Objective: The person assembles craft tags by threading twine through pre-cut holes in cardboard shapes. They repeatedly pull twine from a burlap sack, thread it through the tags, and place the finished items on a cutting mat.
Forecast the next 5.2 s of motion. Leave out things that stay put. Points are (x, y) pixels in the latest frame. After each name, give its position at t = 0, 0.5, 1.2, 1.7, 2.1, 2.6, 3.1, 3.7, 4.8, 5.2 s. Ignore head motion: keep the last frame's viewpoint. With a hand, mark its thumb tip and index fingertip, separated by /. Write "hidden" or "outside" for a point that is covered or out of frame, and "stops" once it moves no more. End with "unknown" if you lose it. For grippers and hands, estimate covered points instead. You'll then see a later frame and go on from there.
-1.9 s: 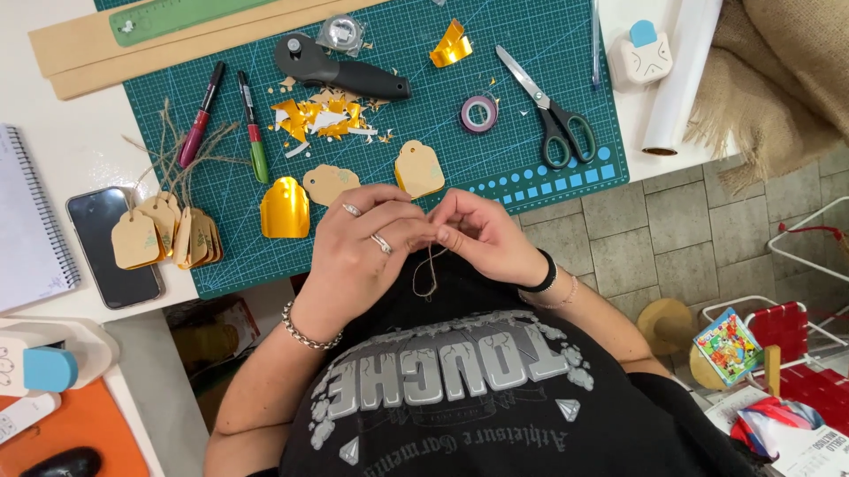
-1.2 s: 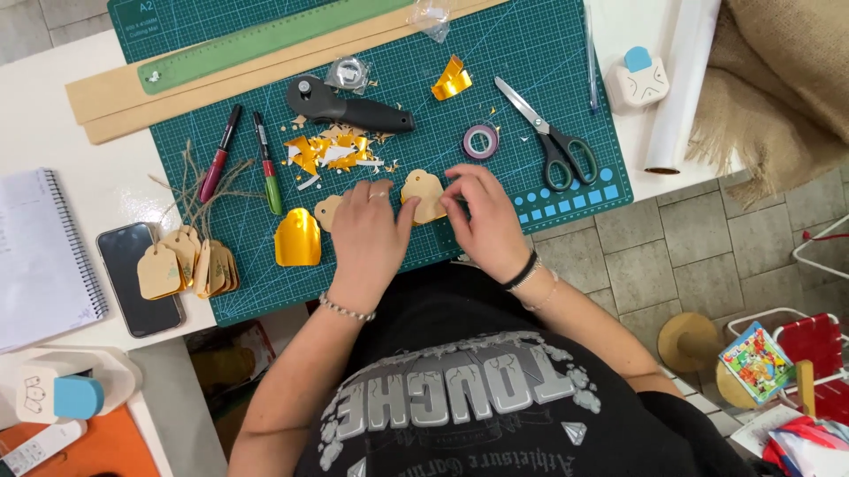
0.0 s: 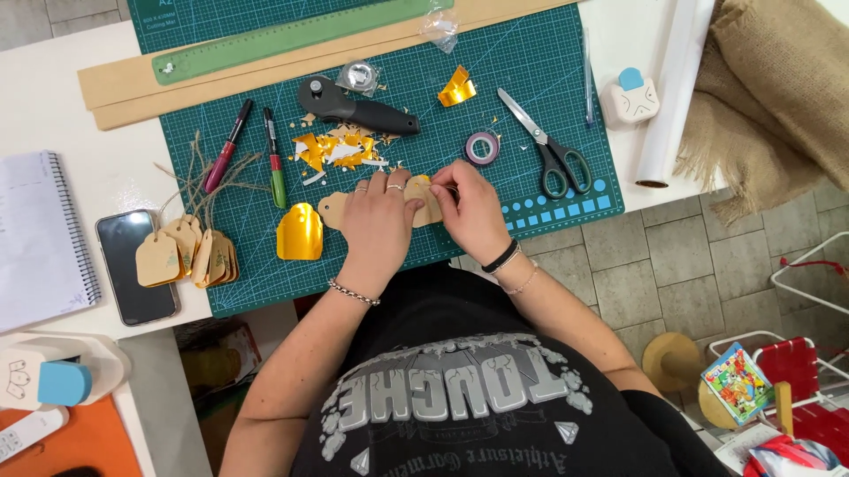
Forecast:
kraft tag with gold foil backing: (423, 201) (423, 210) (428, 219) (431, 224) (435, 225) (433, 229) (424, 257) (408, 244) (422, 241) (437, 251)
piece of jute twine: (443, 187) (443, 200) (438, 220) (439, 223) (442, 223) (444, 219) (430, 228) (439, 225) (453, 221) (438, 227)
left hand: (421, 204)/(405, 176) (431, 212)/(419, 185) (432, 223)/(421, 216) (433, 229)/(423, 224) (434, 232)/(425, 228) (434, 237)/(432, 226) (424, 234)/(423, 219) (389, 212)/(397, 227) (419, 230)/(416, 234) (431, 243)/(423, 219)
right hand: (434, 183)/(437, 183) (431, 196)/(434, 197) (440, 215)/(443, 223) (444, 217)/(450, 229) (446, 218)/(453, 231) (443, 218)/(447, 225) (429, 234)/(430, 236) (456, 219)/(449, 213) (440, 231)/(461, 212) (427, 239)/(447, 211)

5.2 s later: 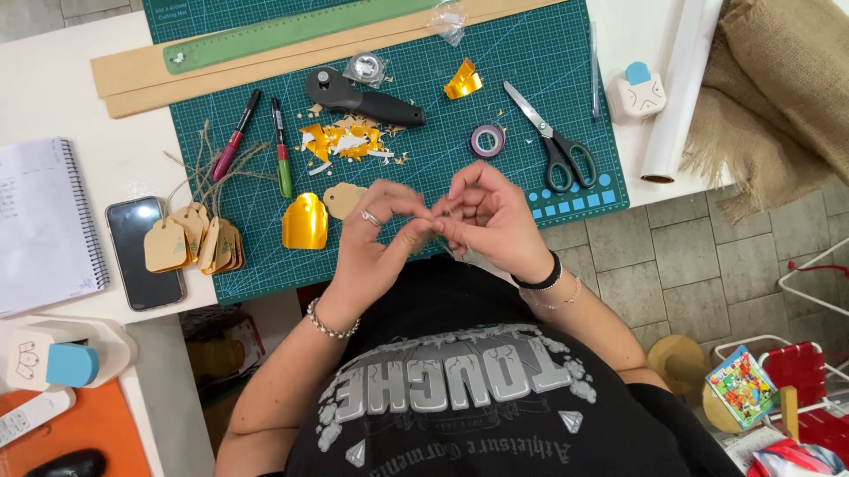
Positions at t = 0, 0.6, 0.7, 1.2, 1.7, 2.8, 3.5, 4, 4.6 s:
kraft tag with gold foil backing: (442, 238) (451, 232) (448, 231) (465, 251) (439, 241) (424, 256) (173, 232) (179, 237) (179, 237)
piece of jute twine: (443, 216) (452, 212) (453, 205) (460, 203) (459, 190) (446, 202) (192, 182) (199, 184) hidden
kraft cardboard tag: (345, 201) (345, 201) (345, 201) (345, 201) (345, 201) (345, 201) (345, 201) (343, 212) (363, 190)
left hand: (437, 229)/(429, 206) (454, 228)/(466, 202) (455, 231)/(474, 215) (468, 253)/(492, 259) (450, 238)/(468, 214) (416, 244)/(438, 251) (185, 217)/(155, 199) (305, 223)/(284, 212) (274, 219)/(265, 209)
right hand: (432, 226)/(453, 199) (444, 201)/(475, 179) (453, 188)/(485, 167) (450, 139)/(487, 128) (454, 122)/(484, 125) (461, 135)/(502, 132) (429, 221)/(431, 212) (350, 230)/(344, 189) (379, 190)/(375, 164)

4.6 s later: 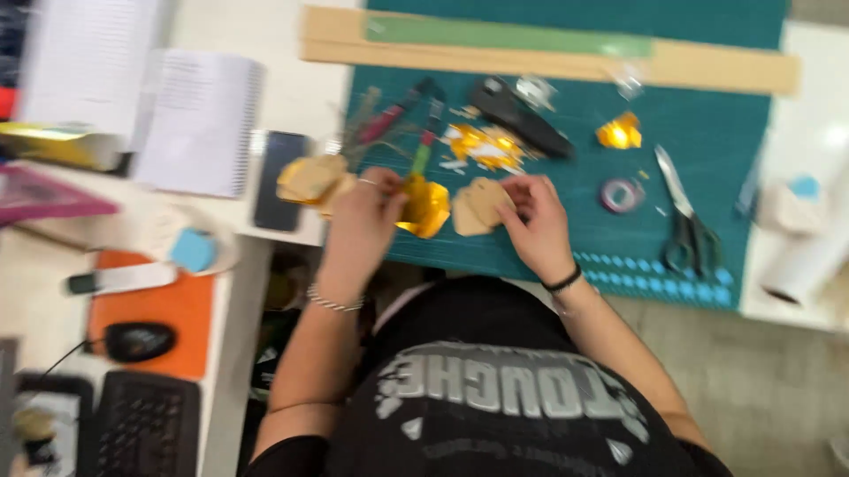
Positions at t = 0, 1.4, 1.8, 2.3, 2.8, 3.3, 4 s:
kraft cardboard tag: (490, 201) (535, 210) stops
gold foil tag: (417, 201) (526, 205) stops
left hand: (403, 197)/(399, 186) (717, 305)/(740, 285) outside (843, 305)/outside outside outside (847, 292)/outside
right hand: (498, 206)/(506, 181) outside outside outside outside outside outside

